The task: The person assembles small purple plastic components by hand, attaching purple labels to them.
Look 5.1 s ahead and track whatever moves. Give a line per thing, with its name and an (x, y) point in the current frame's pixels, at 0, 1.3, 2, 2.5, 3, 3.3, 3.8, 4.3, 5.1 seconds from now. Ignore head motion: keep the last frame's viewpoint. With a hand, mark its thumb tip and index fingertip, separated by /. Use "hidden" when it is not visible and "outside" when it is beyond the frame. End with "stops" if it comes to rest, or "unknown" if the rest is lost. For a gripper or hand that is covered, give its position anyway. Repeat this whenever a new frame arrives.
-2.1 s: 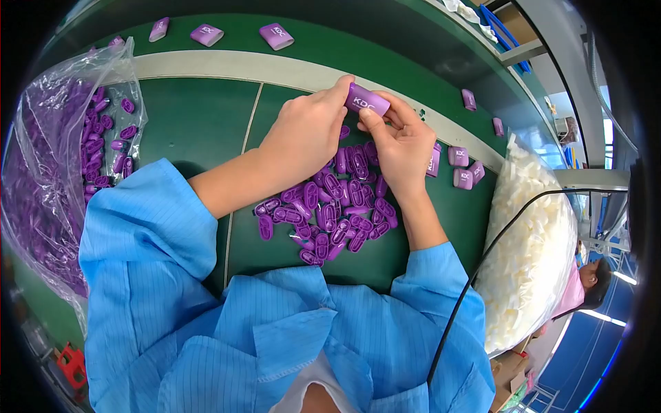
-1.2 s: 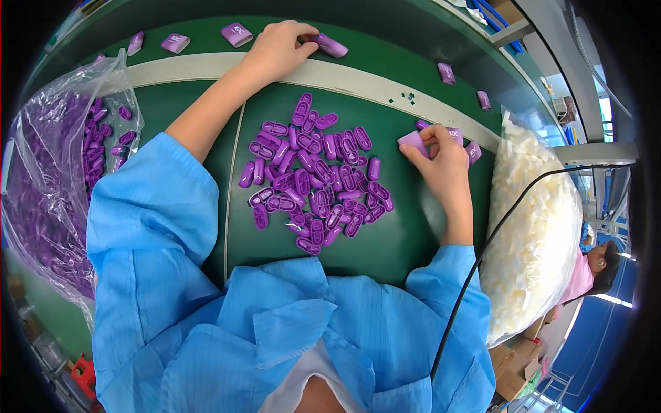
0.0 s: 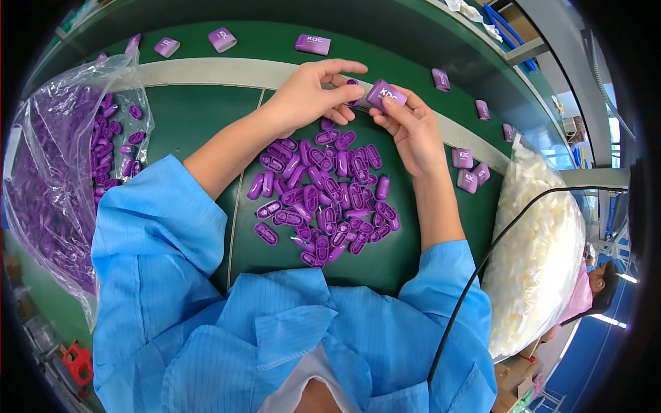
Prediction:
purple KDC shell: (386, 96) (384, 108) (383, 110) (377, 106) (334, 49) (214, 35) stops
purple KDC shell: (441, 80) (441, 80) (441, 80) (441, 80) (381, 52) (387, 80) (375, 104) (375, 109) (338, 54)
purple KDC shell: (482, 109) (482, 109) (482, 109) (482, 109) (482, 109) (482, 109) (482, 109) (482, 109) (391, 57)
purple oval cap: (354, 92) (365, 94) (369, 103) hidden hidden hidden hidden hidden hidden
purple oval cap: hidden hidden hidden hidden (336, 119) (344, 109) (357, 91) (360, 95) hidden
left hand: (364, 91)/(366, 80) (362, 103)/(365, 87) (367, 108)/(366, 94) (362, 112)/(363, 94) (325, 48)/(332, 36) (321, 124)/(347, 121) (351, 100)/(365, 84) (356, 108)/(361, 94) (331, 41)/(328, 32)
right hand: (389, 98)/(384, 87) (377, 112)/(379, 94) (381, 118)/(383, 97) (372, 115)/(380, 93) (382, 50)/(392, 40) (388, 85)/(392, 71) (377, 107)/(375, 94) (377, 116)/(377, 98) (391, 47)/(396, 37)

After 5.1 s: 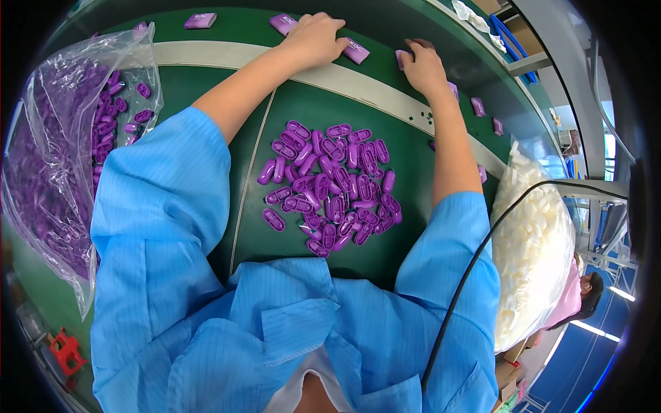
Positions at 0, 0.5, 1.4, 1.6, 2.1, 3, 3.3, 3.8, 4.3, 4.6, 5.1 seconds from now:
purple KDC shell: (355, 51) (303, 32) stops
purple KDC shell: (402, 59) (401, 101) (383, 114) (382, 115) (379, 74) (279, 29) stops
purple KDC shell: (452, 92) (452, 92) (452, 92) (452, 92) (452, 92) (416, 119) (420, 122) (403, 91) (398, 102) (399, 106) (393, 106)
purple oval cap: hidden hidden (370, 106) (369, 108) (374, 65) hidden hidden hidden hidden hidden hidden
purple oval cap: hidden hidden hidden hidden hidden (310, 95) (332, 69) (345, 66) (357, 83) (369, 94) hidden
left hand: (347, 38)/(344, 28) (351, 121)/(355, 106) (368, 115)/(369, 105) (367, 119)/(368, 102) (374, 71)/(373, 61) (306, 102)/(322, 90) (331, 81)/(338, 65) (343, 74)/(349, 63) (359, 94)/(361, 87) (371, 107)/(370, 94) (370, 108)/(377, 86)
right hand: (403, 49)/(409, 40) (403, 103)/(404, 90) (380, 126)/(384, 106) (381, 125)/(385, 107) (389, 80)/(390, 72) (379, 105)/(388, 97) (380, 105)/(393, 101) (383, 92)/(394, 81) (373, 107)/(374, 92) (383, 115)/(384, 99) (383, 113)/(389, 99)

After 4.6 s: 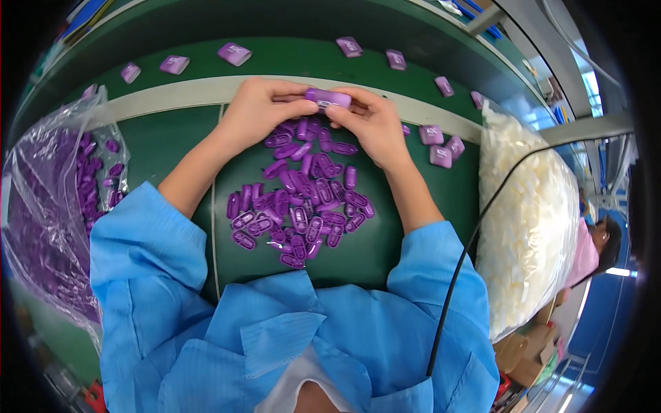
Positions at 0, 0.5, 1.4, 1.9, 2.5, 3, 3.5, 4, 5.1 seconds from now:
purple KDC shell: (328, 99) (319, 101) (245, 58) stops
purple KDC shell: (349, 46) (349, 46) (336, 79) (330, 97) (324, 96) (293, 54) (252, 54) stops
purple KDC shell: (396, 59) (396, 59) (396, 59) (396, 59) (396, 59) (335, 43) (346, 71) (330, 91) (328, 94)
purple oval cap: hidden hidden hidden (310, 78) (310, 91) hidden hidden hidden hidden
purple oval cap: hidden hidden hidden hidden hidden hidden hidden (310, 76) (315, 89)
left hand: (313, 107)/(314, 94) (313, 108)/(314, 85) (277, 121)/(290, 105) (310, 90)/(314, 81) (307, 105)/(306, 86) (294, 47)/(288, 46) (266, 154)/(268, 136) (310, 85)/(313, 81) (309, 93)/(311, 78)
right hand: (330, 111)/(328, 95) (329, 109)/(332, 94) (332, 84)/(340, 68) (326, 101)/(323, 90) (328, 102)/(326, 86) (326, 37)/(334, 32) (332, 73)/(341, 59) (326, 94)/(322, 82) (327, 104)/(325, 84)

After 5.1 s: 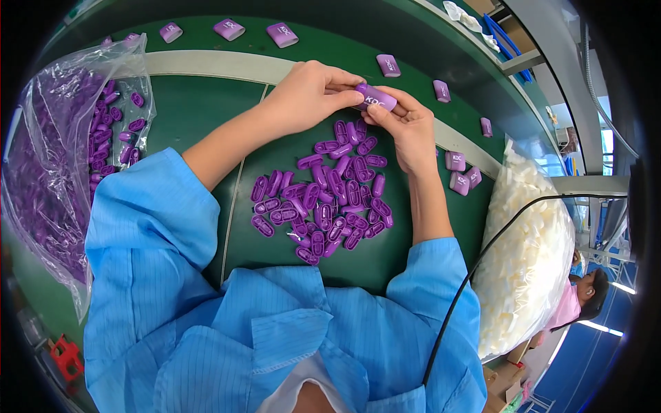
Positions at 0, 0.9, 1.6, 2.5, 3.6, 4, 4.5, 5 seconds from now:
purple KDC shell: (377, 99) (335, 48) (236, 30) stops
purple KDC shell: (388, 65) (366, 53) (382, 100) (377, 99) (330, 48) (349, 64) (370, 95) (355, 55)
purple KDC shell: (441, 91) (441, 91) (441, 91) (441, 91) (368, 50) (392, 92) (399, 110) (404, 126)
purple oval cap: hidden hidden (340, 118) (359, 88) (345, 64) (340, 57) (359, 84) hidden
left hand: (356, 93)/(359, 79) (333, 34)/(327, 27) (333, 122)/(360, 105) (355, 100)/(359, 87) (326, 37)/(323, 36) (338, 62)/(339, 52) (353, 98)/(358, 79) (351, 50)/(345, 43)
right hand: (370, 108)/(372, 88) (372, 42)/(381, 31) (381, 102)/(380, 94) (374, 105)/(375, 91) (370, 41)/(382, 31) (391, 88)/(399, 80) (372, 100)/(368, 93) (399, 68)/(407, 63)

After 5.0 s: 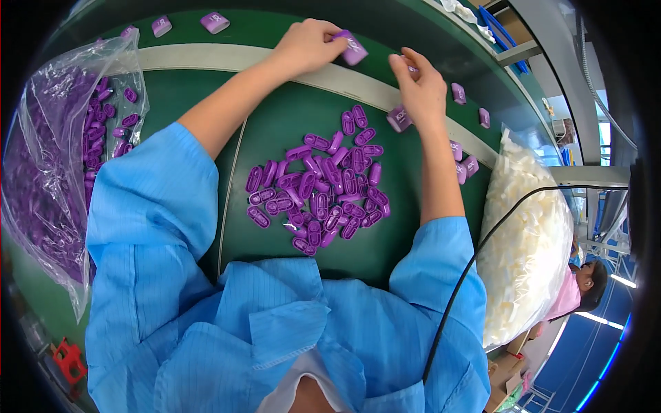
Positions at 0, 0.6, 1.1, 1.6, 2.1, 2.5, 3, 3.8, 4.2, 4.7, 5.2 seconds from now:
purple KDC shell: (351, 47) (216, 25) stops
purple KDC shell: (412, 71) (403, 58) (372, 91) (373, 93) (372, 95) (374, 81) (351, 63) (307, 36) stops
purple KDC shell: (459, 93) (459, 93) (459, 93) (459, 93) (459, 93) (459, 93) (412, 65) (368, 89) (373, 94) (370, 92) (381, 72)
purple oval cap: hidden hidden hidden hidden hidden (367, 118) (367, 118) (353, 81) (353, 81) (357, 87) hidden
left hand: (347, 43)/(341, 36) (355, 130)/(336, 116) (351, 89)/(358, 75) (355, 89)/(358, 73) (357, 102)/(361, 83) (359, 85)/(362, 64) (343, 57)/(356, 45) (346, 81)/(349, 73) (352, 90)/(356, 76) (355, 98)/(359, 78) (368, 73)/(373, 53)
right hand: (396, 61)/(404, 56) (391, 62)/(404, 56) (370, 97)/(370, 83) (367, 102)/(369, 86) (370, 107)/(372, 88) (369, 88)/(374, 74) (411, 63)/(418, 58) (367, 94)/(370, 81) (371, 96)/(370, 85) (372, 101)/(375, 85) (379, 79)/(385, 69)

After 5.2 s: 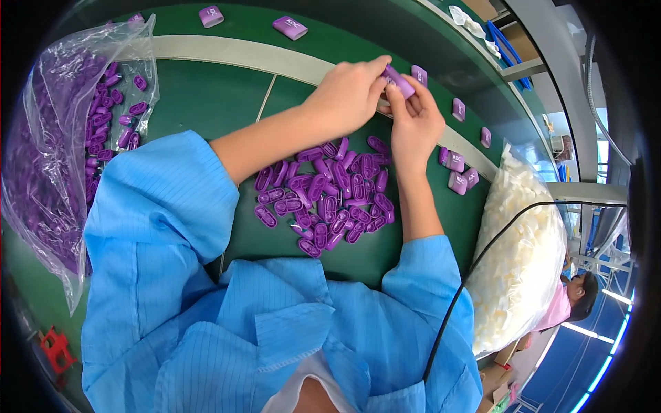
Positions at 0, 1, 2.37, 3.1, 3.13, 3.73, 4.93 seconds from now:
purple KDC shell: (399, 82) (286, 28) stops
purple KDC shell: (419, 75) (430, 93) (388, 103) (357, 54) (358, 57) (338, 45) (338, 45)
purple KDC shell: (459, 109) (459, 109) (459, 109) (414, 77) (416, 80) (389, 101) (393, 101)
left hand: (383, 81)/(390, 61) (366, 132)/(382, 117) (368, 105)/(370, 89) (351, 51)/(355, 45) (353, 54)/(361, 48) (366, 96)/(364, 89) (372, 101)/(376, 85)
right hand: (393, 87)/(399, 78) (430, 94)/(430, 88) (381, 111)/(385, 94) (413, 73)/(423, 72) (414, 74)/(425, 74) (390, 104)/(388, 96) (390, 109)/(393, 92)

